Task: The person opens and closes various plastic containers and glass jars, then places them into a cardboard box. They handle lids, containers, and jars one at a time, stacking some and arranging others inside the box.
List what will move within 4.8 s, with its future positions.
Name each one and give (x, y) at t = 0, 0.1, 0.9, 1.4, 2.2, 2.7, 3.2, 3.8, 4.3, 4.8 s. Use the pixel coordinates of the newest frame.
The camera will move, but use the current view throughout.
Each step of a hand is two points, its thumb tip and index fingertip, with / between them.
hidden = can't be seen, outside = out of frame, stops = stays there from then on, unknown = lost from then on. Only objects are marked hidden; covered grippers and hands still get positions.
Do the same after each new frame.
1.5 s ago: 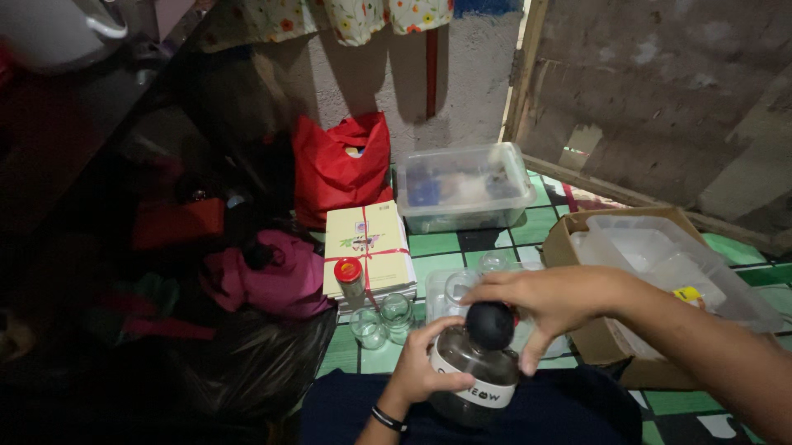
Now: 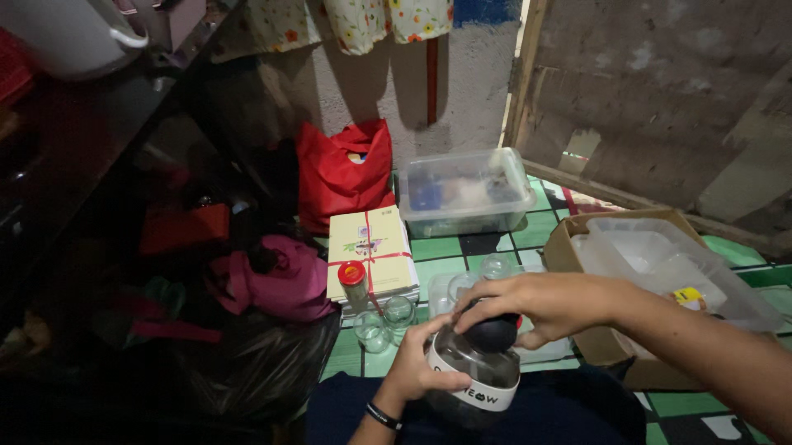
clear round jar with black cap and white label: (479, 366) (481, 358) (469, 332) (403, 228) (352, 232) stops
small red cap: hidden hidden hidden (508, 312) (508, 312) (508, 312) (508, 312) (507, 311) (530, 338) hidden
left hand: (469, 380)/(464, 318) (476, 381)/(466, 319) (480, 348)/(451, 299) (406, 251)/(386, 205) (349, 244)/(343, 209) (337, 249)/(322, 211) (393, 319)/(382, 286) (418, 340)/(406, 306) (530, 353)/(528, 335) (549, 363)/(547, 337)
right hand: (525, 351)/(462, 326) (521, 356)/(468, 315) (452, 295)/(468, 279) (420, 253)/(421, 202) (362, 239)/(361, 212) (366, 234)/(368, 203) (553, 271)/(551, 256) (508, 328)/(506, 302) (538, 346)/(536, 325) (666, 277)/(661, 267)

